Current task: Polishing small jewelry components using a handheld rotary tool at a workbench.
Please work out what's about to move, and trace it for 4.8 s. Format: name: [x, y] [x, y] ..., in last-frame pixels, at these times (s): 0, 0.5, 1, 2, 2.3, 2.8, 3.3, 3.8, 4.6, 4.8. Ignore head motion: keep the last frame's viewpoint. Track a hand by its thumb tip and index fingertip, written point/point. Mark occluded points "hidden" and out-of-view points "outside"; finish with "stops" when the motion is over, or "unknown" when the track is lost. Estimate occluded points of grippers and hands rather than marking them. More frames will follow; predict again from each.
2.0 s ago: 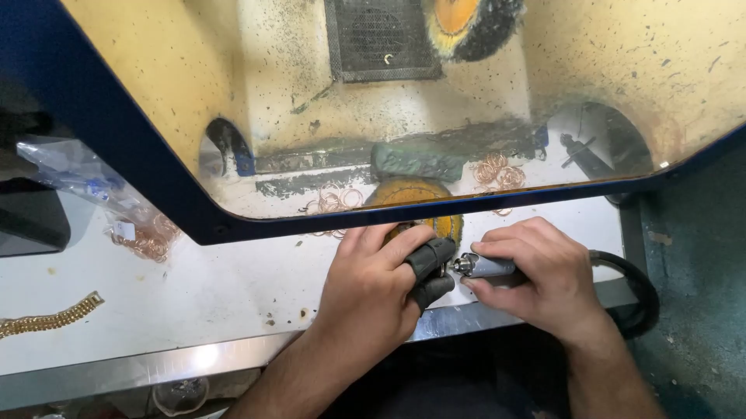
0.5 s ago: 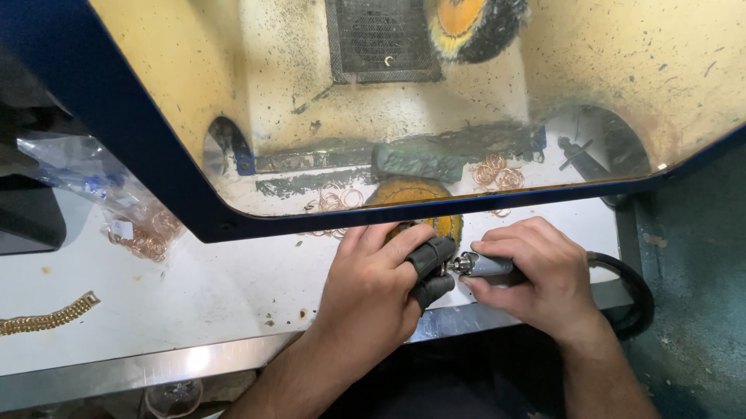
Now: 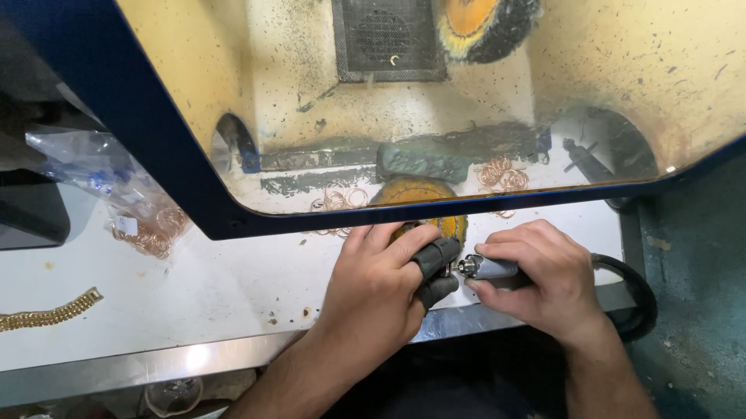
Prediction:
gray handheld rotary tool: [491, 268] [492, 268] [492, 267] [491, 264] [492, 265] [554, 250] [546, 245] [544, 244] [546, 243] [559, 239]
left hand: [403, 294]/[425, 262] [405, 292]/[427, 262] [406, 294]/[426, 262] [402, 292]/[427, 258] [402, 294]/[427, 259] [448, 280]/[437, 254] [448, 281]/[441, 252] [429, 278]/[443, 260] [350, 236]/[324, 197] [338, 260]/[321, 228]
right hand: [466, 277]/[480, 250] [468, 279]/[481, 249] [467, 279]/[480, 250] [467, 274]/[483, 248] [470, 273]/[483, 248] [523, 247]/[556, 234] [522, 238]/[551, 228] [519, 239]/[551, 229] [520, 237]/[550, 228] [532, 234]/[561, 223]

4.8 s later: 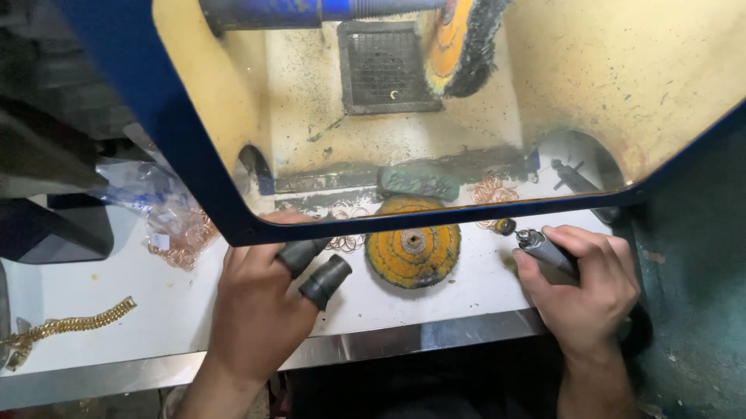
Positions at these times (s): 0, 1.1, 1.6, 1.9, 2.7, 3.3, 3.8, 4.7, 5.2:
gray handheld rotary tool: [545, 250] [572, 213] [458, 246] [480, 247] [454, 265] [456, 250] [460, 259] [564, 234] [559, 210]
small gold ring: hidden hidden [427, 261] [423, 260] [423, 260] [423, 260] [428, 280] stops
left hand: [340, 269]/[325, 240] [390, 314]/[382, 274] [389, 308]/[380, 270] [391, 307]/[383, 270] [385, 307]/[381, 273] [382, 309]/[382, 272] [370, 312]/[384, 279] [438, 298]/[421, 264] [434, 298]/[424, 263]
right hand: [520, 245]/[547, 235] [549, 216]/[558, 182] [440, 265]/[447, 230] [450, 264]/[469, 229] [457, 278]/[438, 240] [436, 262]/[443, 229] [437, 273]/[445, 226] [524, 236]/[566, 226] [530, 214]/[555, 179]

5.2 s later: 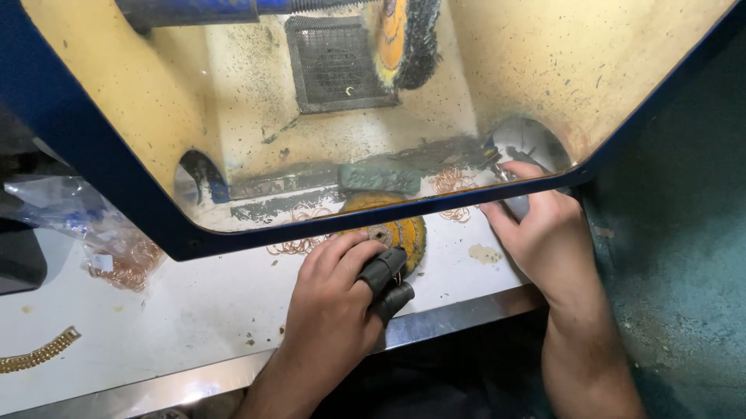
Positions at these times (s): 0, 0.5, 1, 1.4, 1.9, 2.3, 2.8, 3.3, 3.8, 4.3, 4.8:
gray handheld rotary tool: [514, 196] [514, 215] [438, 243] [443, 245] [453, 254] [430, 254] [439, 250] [438, 246] [439, 265] [439, 269] [440, 274]
left hand: [402, 293]/[389, 259] [396, 292]/[386, 262] [384, 293]/[380, 257] [394, 286]/[380, 256] [386, 292]/[384, 257] [376, 296]/[381, 263] [385, 297]/[386, 262] [395, 280]/[384, 257] [377, 295]/[383, 261] [383, 285]/[386, 262] [379, 295]/[384, 267]
right hand: [488, 202]/[508, 165] [482, 224]/[491, 210] [417, 259]/[429, 217] [412, 262]/[438, 216] [423, 269]/[438, 224] [410, 273]/[411, 228] [401, 259]/[436, 221] [400, 254]/[429, 220] [410, 281]/[419, 235] [410, 279]/[420, 241] [410, 284]/[424, 246]

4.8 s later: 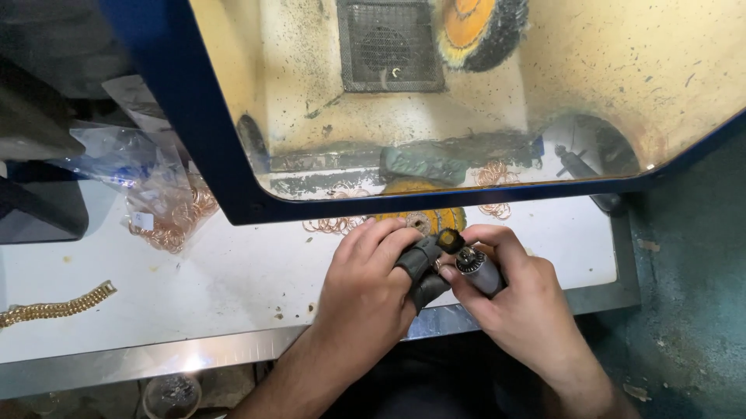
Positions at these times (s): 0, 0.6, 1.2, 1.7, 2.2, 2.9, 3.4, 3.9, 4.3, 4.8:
gray handheld rotary tool: [479, 270] [492, 258] [483, 242] [497, 240] [496, 239] [510, 219] [497, 215] [521, 248] [486, 264] [484, 264]
left hand: [414, 284]/[421, 257] [410, 291]/[425, 251] [417, 278]/[427, 251] [436, 282]/[423, 254] [427, 279]/[424, 259] [444, 284]/[429, 253] [445, 283]/[431, 258] [447, 280]/[437, 251] [421, 281]/[437, 250] [408, 290]/[426, 260]
right hand: [446, 276]/[465, 239] [454, 267]/[481, 224] [446, 268]/[478, 216] [452, 264]/[488, 217] [444, 274]/[484, 215] [507, 237]/[524, 199] [478, 219]/[515, 218] [507, 255]/[528, 239] [465, 274]/[482, 247] [461, 273]/[478, 249]

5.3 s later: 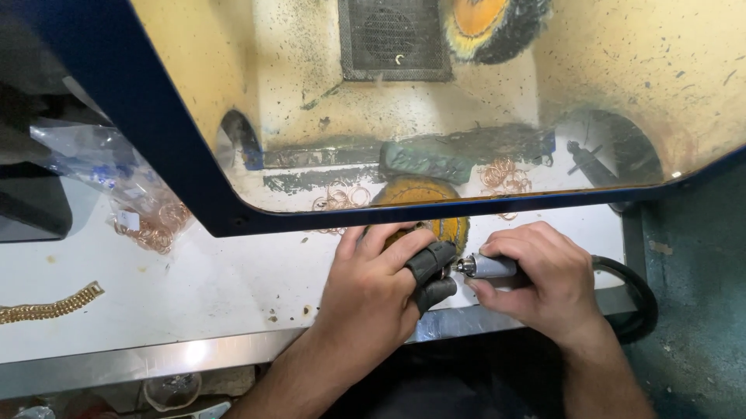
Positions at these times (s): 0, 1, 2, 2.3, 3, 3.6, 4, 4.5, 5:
left hand: [411, 292]/[426, 263] [416, 290]/[434, 261] [447, 283]/[436, 261] [435, 283]/[431, 267] [440, 278]/[435, 262] [416, 287]/[436, 261] [421, 284]/[433, 263] stops

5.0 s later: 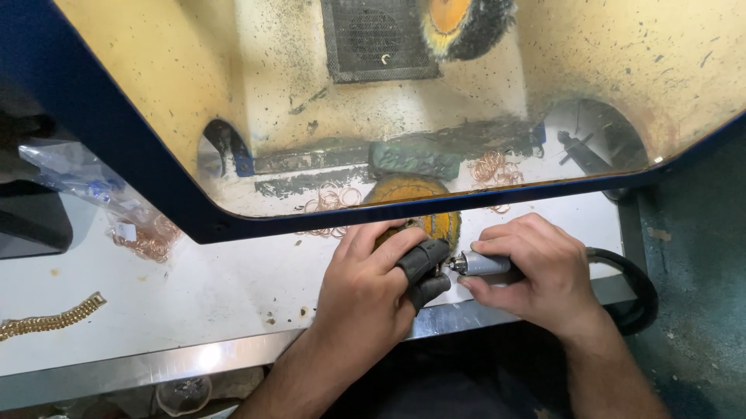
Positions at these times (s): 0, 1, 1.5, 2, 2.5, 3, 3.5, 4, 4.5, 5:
gray handheld rotary tool: [484, 264] [485, 262] [486, 264] [484, 264] [487, 265] [552, 244] [542, 239] [549, 237] [589, 212] [552, 177]
left hand: [413, 280]/[417, 263] [429, 272]/[422, 259] [406, 284]/[414, 267] [410, 280]/[420, 262] [410, 283]/[418, 265] [443, 283]/[427, 254] [450, 291]/[425, 255] [348, 244]/[304, 235] [342, 326]/[339, 279] [362, 314]/[360, 275]
right hand: [457, 276]/[479, 249] [460, 273]/[477, 246] [459, 275]/[478, 250] [459, 275]/[477, 250] [460, 278]/[477, 251] [525, 241]/[559, 229] [516, 237]/[550, 227] [520, 234]/[554, 223] [549, 213]/[598, 194] [531, 188]/[540, 137]

